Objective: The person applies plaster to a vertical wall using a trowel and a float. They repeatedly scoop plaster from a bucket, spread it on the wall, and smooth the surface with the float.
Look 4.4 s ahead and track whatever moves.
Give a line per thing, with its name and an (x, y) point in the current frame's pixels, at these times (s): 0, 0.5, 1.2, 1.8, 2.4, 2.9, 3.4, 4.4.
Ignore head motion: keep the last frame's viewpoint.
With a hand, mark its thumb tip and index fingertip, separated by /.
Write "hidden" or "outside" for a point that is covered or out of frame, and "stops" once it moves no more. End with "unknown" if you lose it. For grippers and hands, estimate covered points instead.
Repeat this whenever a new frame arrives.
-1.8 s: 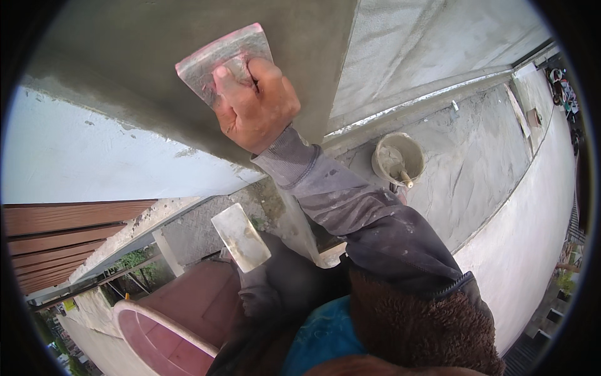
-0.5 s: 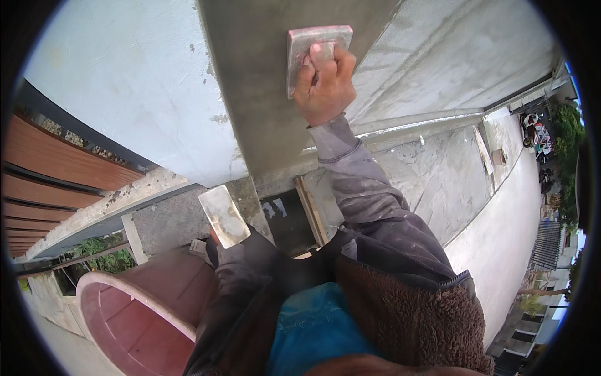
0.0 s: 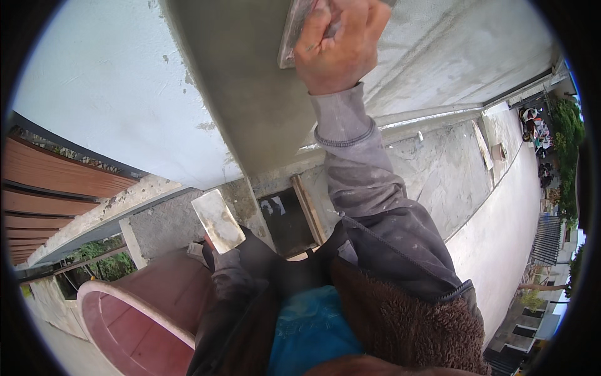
pink plastic float: (305, 28) (322, 23) (345, 18) (321, 136) (312, 176) (322, 195) (381, 198) (296, 169)
rectangular steel trowel: (218, 221) (223, 220) (219, 210) (209, 230) (228, 227) (307, 221) (379, 218) (371, 282)
left hand: (204, 227)/(213, 213) (209, 225)/(217, 214) (207, 217)/(214, 205) (200, 233)/(205, 220) (216, 229)/(236, 215) (302, 207)/(309, 197) (376, 212)/(372, 203) (364, 281)/(363, 272)

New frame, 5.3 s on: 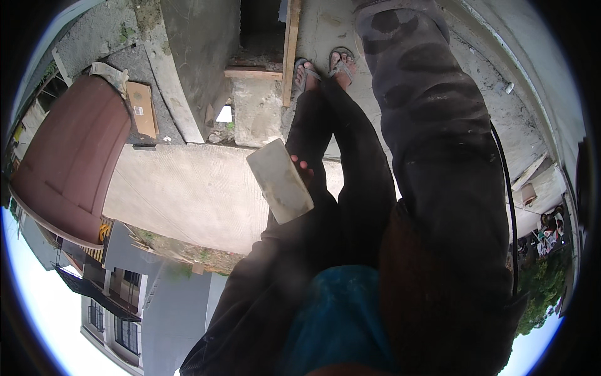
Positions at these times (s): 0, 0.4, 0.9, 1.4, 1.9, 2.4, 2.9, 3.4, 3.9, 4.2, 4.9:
pink plastic float: outside (369, 18) (378, 47) (318, 63) (259, 11) outside hidden hidden hidden hidden hidden
rectangular steel trowel: (280, 181) (244, 204) (217, 176) (200, 143) (190, 77) (174, 54) (151, 29) (146, 26) (141, 24) (144, 15) (139, 16)
left hand: (262, 175)/(282, 154) (233, 206)/(239, 178) (224, 168)/(221, 150) (193, 138)/(196, 122) (175, 98)/(178, 77) (160, 73)/(163, 51) (136, 43)/(138, 23) (126, 36)/(129, 18) (118, 33)/(122, 11) (121, 27)/(126, 4) (118, 29)/(122, 7)

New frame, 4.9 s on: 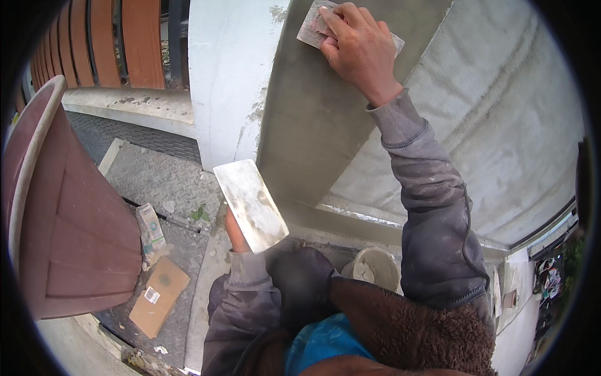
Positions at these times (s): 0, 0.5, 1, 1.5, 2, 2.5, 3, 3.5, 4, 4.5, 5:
pink plastic float: (349, 33) (339, 39) (336, 52) (335, 5) (302, 131) (318, 201) (281, 196) (262, 182) (315, 30) (295, 82) (323, 19)
rectangular steel trowel: (251, 206) (249, 204) (250, 205) (242, 201) (231, 205) (274, 234) (273, 239) (312, 244) (342, 237) (337, 240) (343, 235)
left hand: (229, 200)/(245, 187) (229, 196)/(245, 186) (231, 198)/(245, 185) (220, 196)/(234, 183) (214, 198)/(227, 173) (281, 228)/(284, 205) (267, 238)/(266, 220) (255, 201)/(263, 194) (319, 35)/(298, 27) (294, 85)/(292, 60) outside
right hand: (331, 41)/(322, 19) (323, 45)/(314, 28) (318, 56)/(309, 38) (325, 2)/outside (306, 123)/(298, 104) (329, 185)/(303, 178) (326, 247)/(311, 244) (337, 265)/(316, 239) (362, 243)/(351, 249) (353, 246)/(342, 253) (357, 243)/(346, 248)

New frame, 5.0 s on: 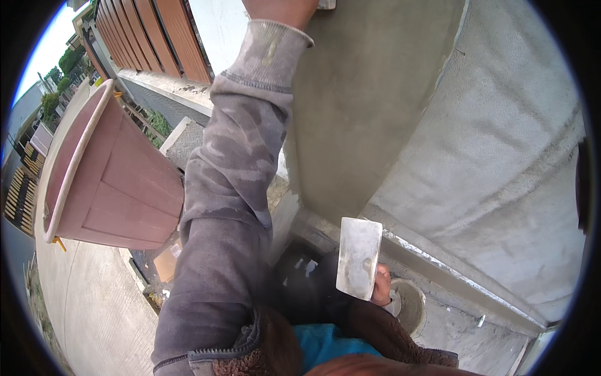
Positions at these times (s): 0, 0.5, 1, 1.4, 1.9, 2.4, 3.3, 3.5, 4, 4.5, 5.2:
pink plastic float: (325, 5) (322, 2) outside outside outside (315, 9) (307, 125) (305, 146) (335, 130) hidden hidden
rectangular steel trowel: (359, 258) (355, 258) (370, 258) (368, 257) (377, 262) (370, 258) (372, 253) (376, 260) (382, 261) (388, 262) (390, 273)
left hand: outside outside outside outside outside (315, 1)/outside unknown
right hand: (370, 273)/(357, 274) (367, 268)/(351, 270) (381, 267)/(366, 265) (380, 267)/(365, 265) (386, 270)/(372, 268) (383, 265)/(367, 265) (381, 264)/(369, 260) (379, 270)/(375, 256) (386, 272)/(386, 244) (389, 273)/(397, 245) (391, 281)/(397, 255)

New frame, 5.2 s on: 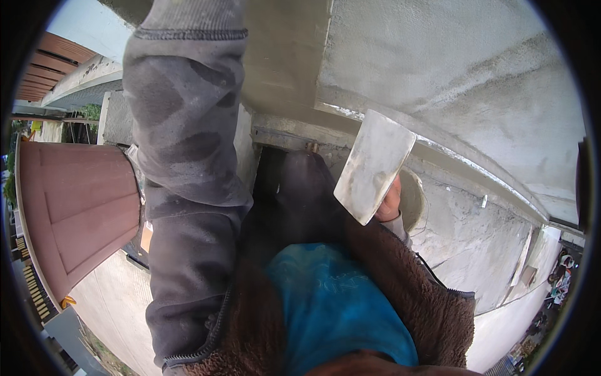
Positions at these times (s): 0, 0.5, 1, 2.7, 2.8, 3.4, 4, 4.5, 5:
pink plastic float: hidden (201, 79) (209, 144) (235, 164) (241, 164) (219, 162) (241, 162) (240, 124) (242, 150)
rectangular steel trowel: (375, 166) (358, 169) (322, 163) (283, 174) (285, 173) (300, 181) (308, 146) (267, 181) (319, 137)
right hand: (377, 177)/(379, 142) (363, 171)/(369, 142) (332, 159)/(327, 134) (295, 164)/(275, 155) (297, 165)/(278, 155) (321, 161)/(290, 148) (325, 135)/(297, 114) (277, 170)/(261, 149) (331, 145)/(315, 111)

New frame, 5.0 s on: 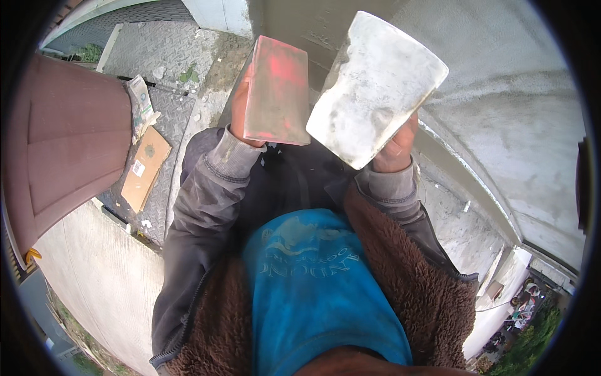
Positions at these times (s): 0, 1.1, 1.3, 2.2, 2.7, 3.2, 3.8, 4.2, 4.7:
pink plastic float: (277, 91) (296, 96) (288, 105) (276, 103) (280, 106) (284, 104) (280, 102) (269, 102) (232, 83)
rectangular steel trowel: (376, 89) (367, 109) (473, 15) hidden hidden hidden outside hidden (307, 16)
left hand: (250, 72)/(275, 61) (288, 104)/(299, 83) (276, 113)/(285, 90) (264, 103)/(272, 77) (268, 103)/(279, 77) (272, 102)/(283, 76) (270, 97)/(278, 71) (257, 90)/(265, 66) (209, 70)/(222, 52)
right hand: (388, 97)/(374, 67) (411, 102)/(364, 64) unknown

